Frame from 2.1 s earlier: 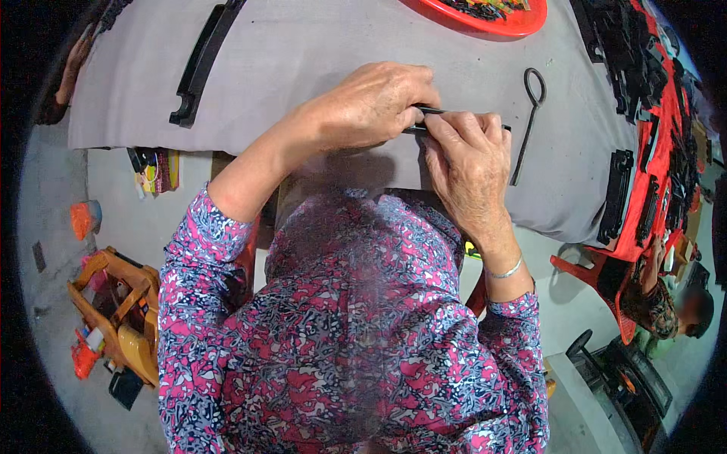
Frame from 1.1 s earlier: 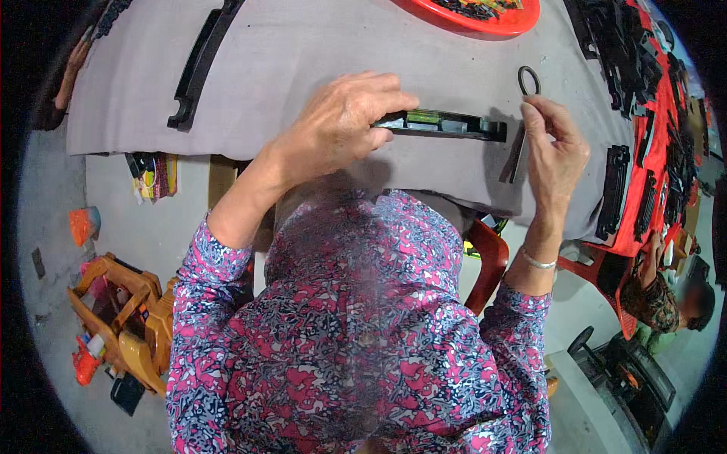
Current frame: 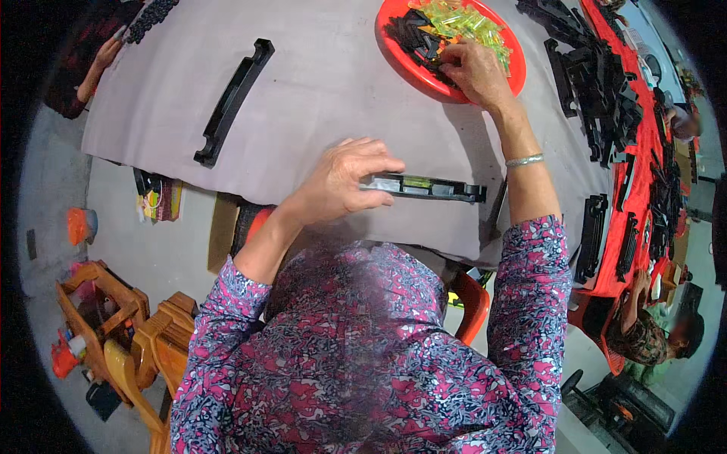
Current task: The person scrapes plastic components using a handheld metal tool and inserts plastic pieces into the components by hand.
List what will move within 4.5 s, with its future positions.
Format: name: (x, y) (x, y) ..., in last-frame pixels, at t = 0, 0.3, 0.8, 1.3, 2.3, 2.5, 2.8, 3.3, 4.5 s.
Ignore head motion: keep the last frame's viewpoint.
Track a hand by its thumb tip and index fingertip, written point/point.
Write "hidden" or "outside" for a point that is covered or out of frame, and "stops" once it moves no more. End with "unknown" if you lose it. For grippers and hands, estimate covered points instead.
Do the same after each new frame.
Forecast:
small black plastic insert: hidden hidden (460, 55) (427, 150) (458, 180) (442, 187) (423, 191) stops
left hand: (385, 202)/(395, 170) (385, 200)/(395, 170) (392, 194)/(400, 159) (424, 141)/(429, 117) (402, 181)/(414, 148) (391, 194)/(403, 168) (396, 202)/(408, 180) (389, 200)/(408, 169) (389, 200)/(416, 196)
right hand: (444, 66)/(444, 56) (446, 67)/(452, 64) (462, 60)/(466, 68) (435, 154)/(426, 146) (473, 187)/(472, 183) (461, 190)/(460, 188) (443, 192)/(445, 191) (445, 192)/(448, 192) (445, 193)/(450, 194)

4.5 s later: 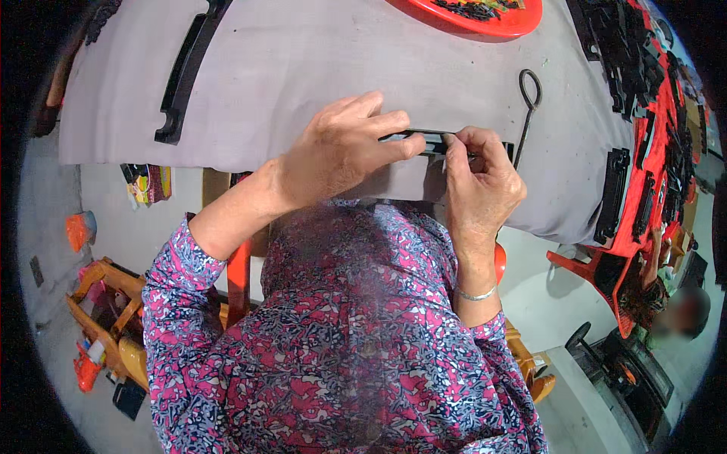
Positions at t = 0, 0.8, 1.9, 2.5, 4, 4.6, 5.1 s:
metal tool with loop handle: (528, 118) (528, 118) (528, 118) (528, 118) (547, 116) (540, 113) (528, 129)
left hand: (387, 150)/(421, 143) (389, 150)/(408, 140) (393, 149)/(414, 137) (405, 162)/(432, 147) (416, 163)/(449, 143) (421, 166)/(447, 147) (424, 169)/(447, 147)
right hand: (456, 139)/(462, 140) (424, 160)/(427, 143) (419, 153)/(422, 139) (456, 161)/(456, 139) (599, 106)/(545, 120) (586, 100)/(534, 127) (576, 117)/(514, 143)

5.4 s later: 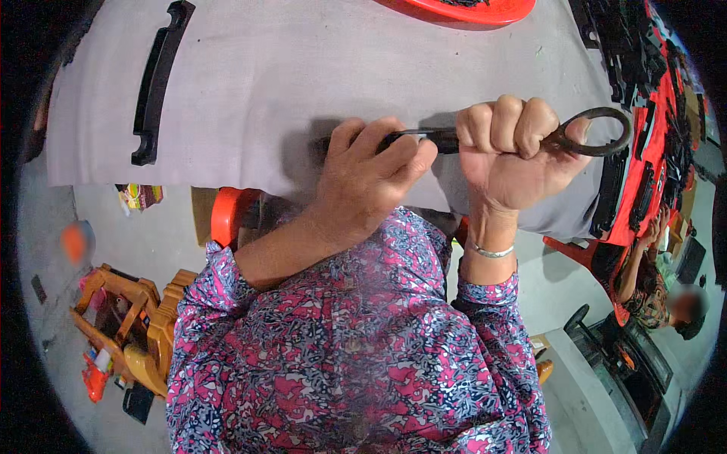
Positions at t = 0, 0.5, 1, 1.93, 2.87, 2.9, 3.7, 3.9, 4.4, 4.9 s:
metal tool with loop handle: (543, 138) (521, 144) (525, 129) (541, 149) (533, 155) (532, 158) (543, 144) (544, 143) (539, 135) (536, 135)
right hand: (591, 123)/(527, 151) (570, 124)/(502, 158) (558, 108)/(511, 134) (572, 127)/(535, 159) (557, 146)/(521, 176) (552, 146)/(518, 176) (580, 119)/(538, 154) (576, 119)/(538, 152) (573, 115)/(535, 144) (561, 109)/(524, 141)

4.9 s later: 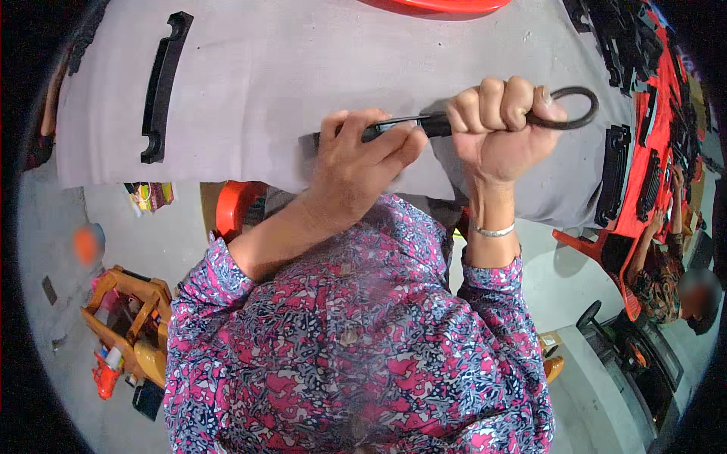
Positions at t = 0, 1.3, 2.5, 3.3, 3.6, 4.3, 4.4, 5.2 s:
long black plastic housing: (407, 126) (397, 118) (403, 107) (403, 111) (403, 112) (400, 113) (401, 114) (403, 124)
metal tool with loop handle: (523, 117) (445, 172) hidden (495, 46) (481, 46) (469, 41) (468, 36) (511, 98)
left hand: (397, 160)/(415, 138) (378, 82)/(398, 53) (398, 188)/(425, 134) (397, 187)/(421, 143) (399, 186)/(420, 142) (401, 186)/(422, 141) (401, 185)/(422, 139) (396, 193)/(388, 112)
right hand: (546, 88)/(512, 125) (450, 139)/(420, 180) unknown

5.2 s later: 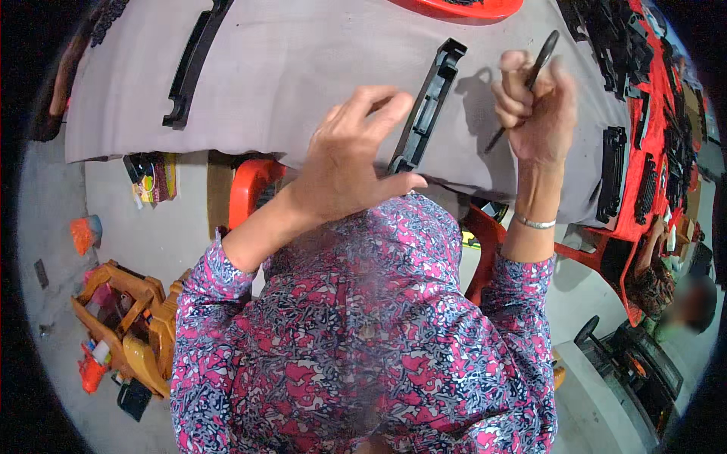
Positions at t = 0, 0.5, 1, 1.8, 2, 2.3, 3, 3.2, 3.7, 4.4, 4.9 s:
long black plastic housing: (426, 113) (422, 117) (423, 96) (230, 43) (222, 49) (213, 59) (208, 67) stops
metal tool with loop handle: (525, 89) (436, 117) (423, 114) (475, 67) (528, 94) (533, 97) (527, 99) stops
long black plastic housing: hidden hidden hidden (566, 3) (566, 3) (566, 3) (568, 10) (578, 21) (414, 67) (415, 81) (418, 79)
left hand: (415, 181)/(413, 101) (423, 179)/(410, 102) (418, 160)/(412, 113) (231, 94)/(207, 70) (217, 99)/(195, 78) (212, 105)/(180, 78) (302, 115)/(300, 88) (333, 115)/(341, 90) (366, 86)/(361, 26) (393, 93)/(390, 54) (400, 93)/(398, 55)
right hand: (544, 53)/(514, 77) (429, 127)/(444, 98) (419, 114)/(437, 97) (462, 64)/(464, 66) (500, 79)/(504, 74) (516, 81)/(527, 68) (574, 36)/(579, 48) (577, 68)/(573, 73) (470, 110)/(487, 96) (521, 26)/(522, 24) outside

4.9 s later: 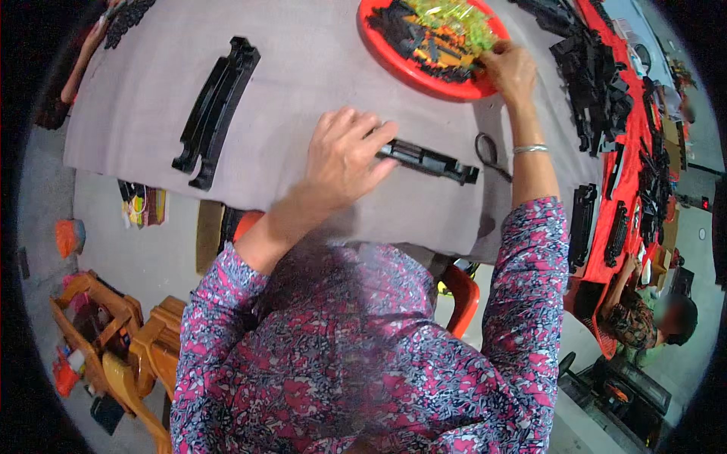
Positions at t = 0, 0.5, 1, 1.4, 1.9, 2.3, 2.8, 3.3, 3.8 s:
long black plastic housing: (409, 154) (402, 166) (400, 167) (402, 162) (404, 165) (403, 164) (392, 160) (389, 159) (405, 161)
green translucent plastic vial: (482, 62) (431, 169) (404, 162) (405, 161) (406, 160) (404, 160) (396, 154) (401, 154) (406, 155)
left hand: (391, 162)/(394, 128) (383, 178)/(386, 149) (388, 185)/(390, 150) (399, 163)/(403, 147) (393, 159)/(398, 147) (392, 158)/(399, 144) (372, 173)/(382, 139) (371, 162)/(385, 138) (378, 171)/(388, 141)
right hand: (486, 53)/(495, 52) (445, 174)/(446, 164) (419, 167)/(424, 163) (414, 162)/(420, 162) (424, 173)/(429, 163) (412, 181)/(410, 168) (403, 178)/(403, 162) (397, 176)/(394, 160) (497, 151)/(498, 144)

